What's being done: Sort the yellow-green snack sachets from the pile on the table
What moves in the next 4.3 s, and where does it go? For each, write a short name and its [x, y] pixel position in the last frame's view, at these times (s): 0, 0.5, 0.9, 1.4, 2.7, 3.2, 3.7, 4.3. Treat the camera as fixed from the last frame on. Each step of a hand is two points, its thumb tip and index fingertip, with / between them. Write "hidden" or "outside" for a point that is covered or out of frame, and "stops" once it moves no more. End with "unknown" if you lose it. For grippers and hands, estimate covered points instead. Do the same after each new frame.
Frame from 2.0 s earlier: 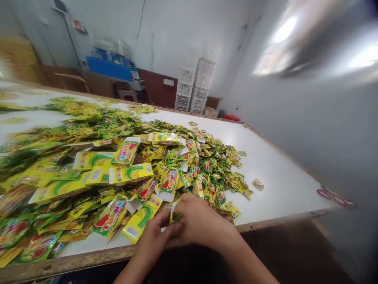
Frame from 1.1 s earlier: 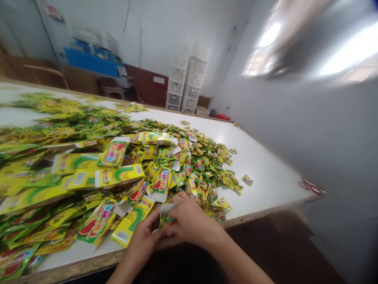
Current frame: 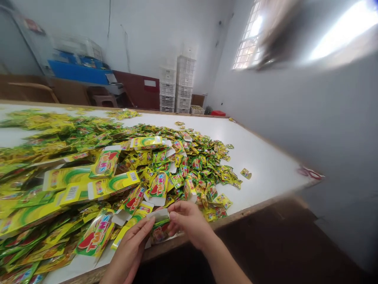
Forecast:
yellow-green snack box: [190, 189] [190, 189] [190, 189] [190, 189] [190, 189] [190, 189] [164, 206] [161, 213]
bunch of yellow-green sachets: hidden hidden hidden hidden [217, 194] [233, 183] [223, 207] [169, 199]
left hand: [153, 218]/[159, 211] [151, 214]/[153, 206] [155, 211]/[154, 203] [158, 221]/[158, 210] unknown
right hand: [168, 217]/[168, 213] [163, 211]/[164, 211] [161, 205]/[160, 205] [160, 220]/[163, 210] [218, 188]/[218, 188] [229, 179]/[230, 183] [223, 208]/[223, 203] [167, 202]/[165, 192]

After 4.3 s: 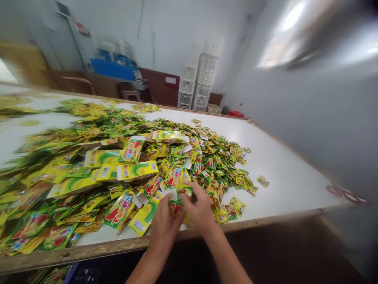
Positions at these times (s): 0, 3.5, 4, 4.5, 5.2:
yellow-green snack box: [151, 188] [151, 188] [151, 190] [151, 192] [163, 206]
bunch of yellow-green sachets: hidden hidden hidden [246, 202] [165, 194]

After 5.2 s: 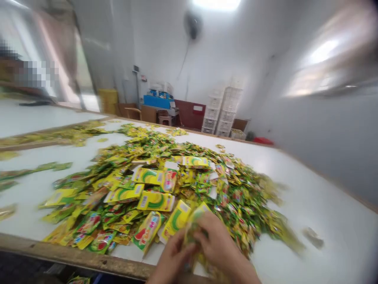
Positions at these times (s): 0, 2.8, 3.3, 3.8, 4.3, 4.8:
yellow-green snack box: [193, 233] hidden hidden [191, 255] [189, 251] [192, 248]

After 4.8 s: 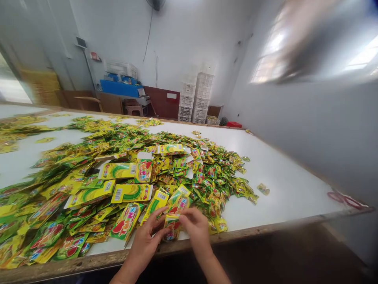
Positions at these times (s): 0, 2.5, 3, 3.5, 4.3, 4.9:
yellow-green snack box: [178, 202] [181, 203] [164, 214] [172, 227] [176, 223] [183, 213]
bunch of yellow-green sachets: hidden [237, 205] [220, 204] [220, 204] [219, 205] [194, 198]
left hand: [168, 226]/[167, 209] [187, 206]/[184, 191] [167, 216]/[161, 208] [177, 225]/[177, 209] [182, 228]/[179, 209] [188, 217]/[183, 207]
right hand: [181, 216]/[181, 215] [239, 204]/[238, 207] [219, 205]/[222, 201] [222, 208]/[222, 200] [226, 209]/[221, 204] [194, 194]/[193, 197]

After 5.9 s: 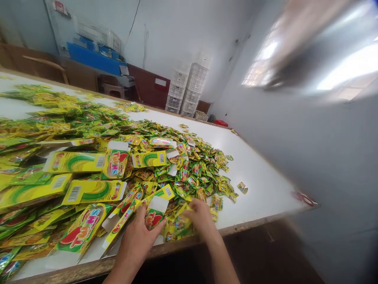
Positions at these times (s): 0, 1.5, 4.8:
yellow-green snack box: [155, 215] [154, 225] hidden
bunch of yellow-green sachets: [185, 213] [158, 215] hidden
left hand: [161, 216]/[152, 208] [163, 226]/[158, 214] [107, 248]/[103, 235]
right hand: [184, 209]/[192, 210] [164, 216]/[155, 216] [180, 198]/[179, 189]

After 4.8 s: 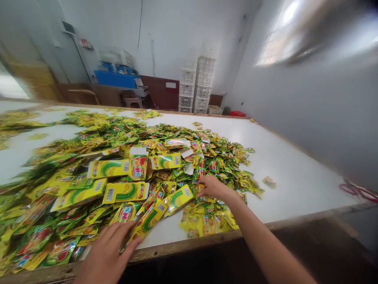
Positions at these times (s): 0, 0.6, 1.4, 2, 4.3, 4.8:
yellow-green snack box: [148, 220] [159, 206] [174, 206] [167, 218] [169, 227] hidden
bunch of yellow-green sachets: hidden hidden [210, 205] [174, 209] hidden hidden
yellow-green snack sachet: hidden hidden hidden hidden [211, 222] [226, 214]
left hand: [137, 241]/[133, 229] [160, 215]/[151, 193] [176, 212]/[175, 200] [172, 224]/[175, 214] [165, 230]/[170, 218] unknown
right hand: [198, 196]/[195, 186] [177, 218]/[179, 219] [206, 203]/[207, 202] [177, 219]/[177, 216] [174, 222]/[170, 216] [226, 216]/[228, 209]

